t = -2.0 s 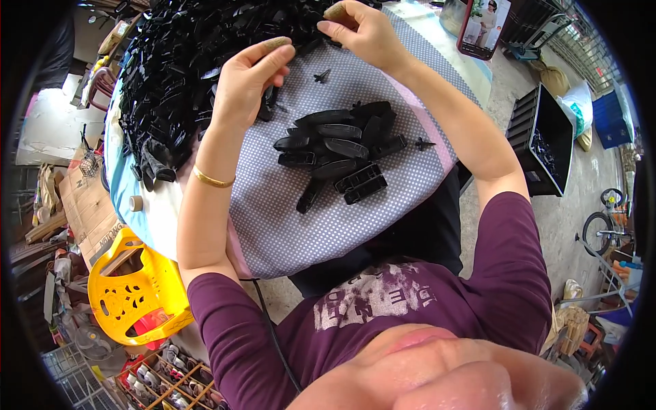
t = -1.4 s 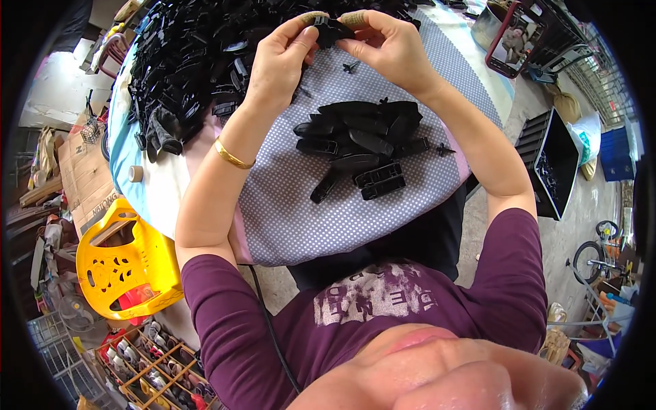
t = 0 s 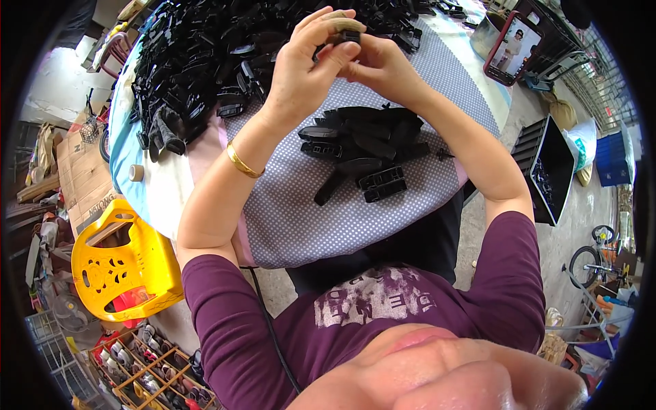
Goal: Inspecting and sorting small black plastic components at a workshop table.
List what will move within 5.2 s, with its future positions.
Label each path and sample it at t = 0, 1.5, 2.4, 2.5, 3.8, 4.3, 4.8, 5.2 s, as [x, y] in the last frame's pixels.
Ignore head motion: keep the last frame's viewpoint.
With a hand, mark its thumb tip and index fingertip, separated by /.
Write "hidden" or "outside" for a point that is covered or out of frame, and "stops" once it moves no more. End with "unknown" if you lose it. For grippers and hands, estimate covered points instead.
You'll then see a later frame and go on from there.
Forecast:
black plastic clip: [346, 38] [402, 144] [402, 144] [402, 144] [402, 144] [402, 144] hidden hidden
black plastic clip: hidden hidden [323, 51] [322, 50] [333, 43] [338, 45] [366, 140] [366, 140]
left hand: [348, 45]/[354, 23] [395, 117]/[389, 101] [316, 38]/[330, 35] [318, 37]/[329, 31] [318, 33]/[325, 21] [351, 62]/[356, 34] [352, 54]/[355, 57] [325, 38]/[336, 39]
right hand: [334, 68]/[323, 48] [400, 23]/[403, 15] [368, 39]/[361, 33] [365, 34]/[353, 32] [325, 62]/[324, 51] [374, 43]/[379, 27] [378, 41]/[375, 24] [343, 54]/[319, 27]

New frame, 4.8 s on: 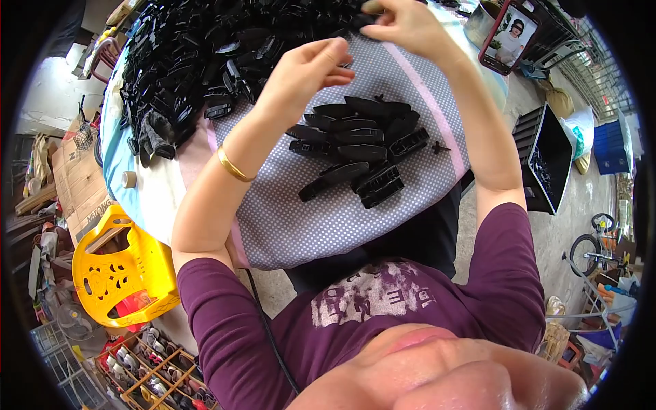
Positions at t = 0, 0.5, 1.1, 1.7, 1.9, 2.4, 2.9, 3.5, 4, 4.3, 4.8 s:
black plastic clip: hidden [317, 55] [302, 49] [304, 24] [319, 25] [322, 26] [320, 37] [373, 134] stops
left hand: [343, 46]/[347, 50] [315, 31]/[326, 31] [309, 27]/[321, 25] [302, 28]/[299, 5] [302, 32]/[301, 9] [301, 27]/[306, 11] [296, 23]/[309, 10] [387, 149]/[393, 125] [330, 39]/[333, 28] [329, 43]/[336, 25] [315, 41]/[317, 22]
right hand: [371, 32]/[367, 15] [334, 46]/[307, 19] [342, 25]/[317, 8] [337, 20]/[326, 25] [335, 25]/[319, 27] [329, 33]/[326, 23] [314, 60]/[314, 45] [364, 34]/[375, 25] [372, 26]/[369, 19] [378, 18]/outside [331, 21]/[324, 23]

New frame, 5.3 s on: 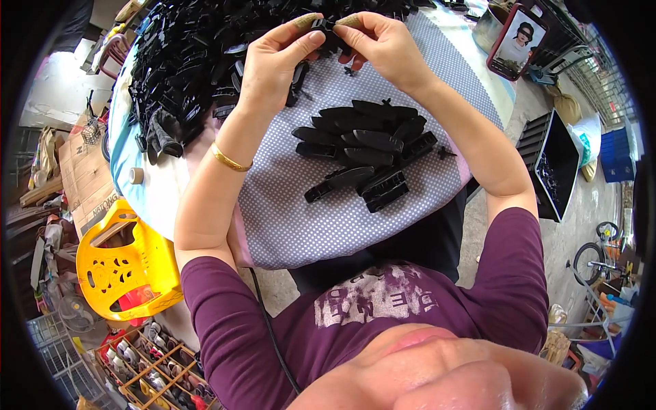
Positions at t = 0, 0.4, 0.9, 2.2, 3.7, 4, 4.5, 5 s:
black plastic clip: [326, 33] [333, 38] [332, 37] [371, 99] stops
black plastic clip: hidden hidden hidden [316, 45] [326, 37] [329, 43] [379, 175] [381, 184]
left hand: [318, 35]/[319, 19] [312, 29]/[321, 15] [343, 50]/[343, 20] [310, 31]/[321, 29] [314, 31]/[319, 19] [314, 34]/[322, 20] [398, 170]/[413, 136] [316, 47]/[330, 37]
right hand: [335, 34]/[333, 35] [319, 56]/[319, 44] [378, 18]/[383, 15] [394, 39]/[386, 38] [327, 50]/[334, 28] [321, 66]/[322, 51] [375, 25]/[357, 11] [365, 37]/[357, 26]

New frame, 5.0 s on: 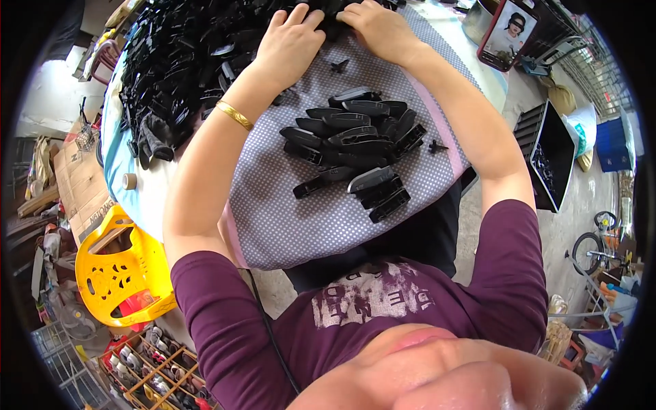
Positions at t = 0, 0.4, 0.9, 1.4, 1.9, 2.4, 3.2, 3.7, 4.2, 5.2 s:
black plastic clip: hidden [324, 64] [333, 80] [314, 38] [311, 31] [307, 42] [298, 149] stops
black plastic clip: hidden hidden hidden hidden hidden hidden [327, 43] [294, 35] [306, 28] [319, 28]
left hand: [303, 45]/[316, 35] [319, 74]/[324, 58] [327, 93]/[328, 71] [307, 37]/[305, 22] [298, 29]/[305, 17] [293, 30]/[303, 20] [326, 41]/[314, 41] [301, 36]/[302, 23] [310, 37]/[314, 25] [295, 23]/[305, 10]
right hand: [351, 33]/[343, 22] [347, 21]/[347, 11] [348, 47]/[350, 34] [325, 34]/[318, 34] [314, 37]/[317, 25] [304, 65]/[306, 48] [370, 49]/[360, 38] [356, 54]/[351, 38] [322, 32]/[315, 25] [312, 51]/[304, 36]

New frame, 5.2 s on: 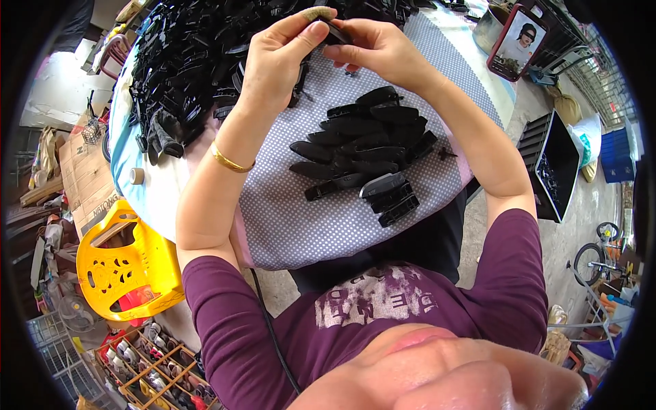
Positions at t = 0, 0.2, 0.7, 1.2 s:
black plastic clip: [334, 32] [335, 38] [385, 125] [398, 134]
left hand: [312, 26]/[322, 13] [315, 26]/[328, 15] [399, 134]/[401, 109] [336, 45]/[360, 33]
right hand: [328, 54]/[320, 39] [328, 58]/[323, 39] [364, 45]/[354, 28] [387, 14]/outside

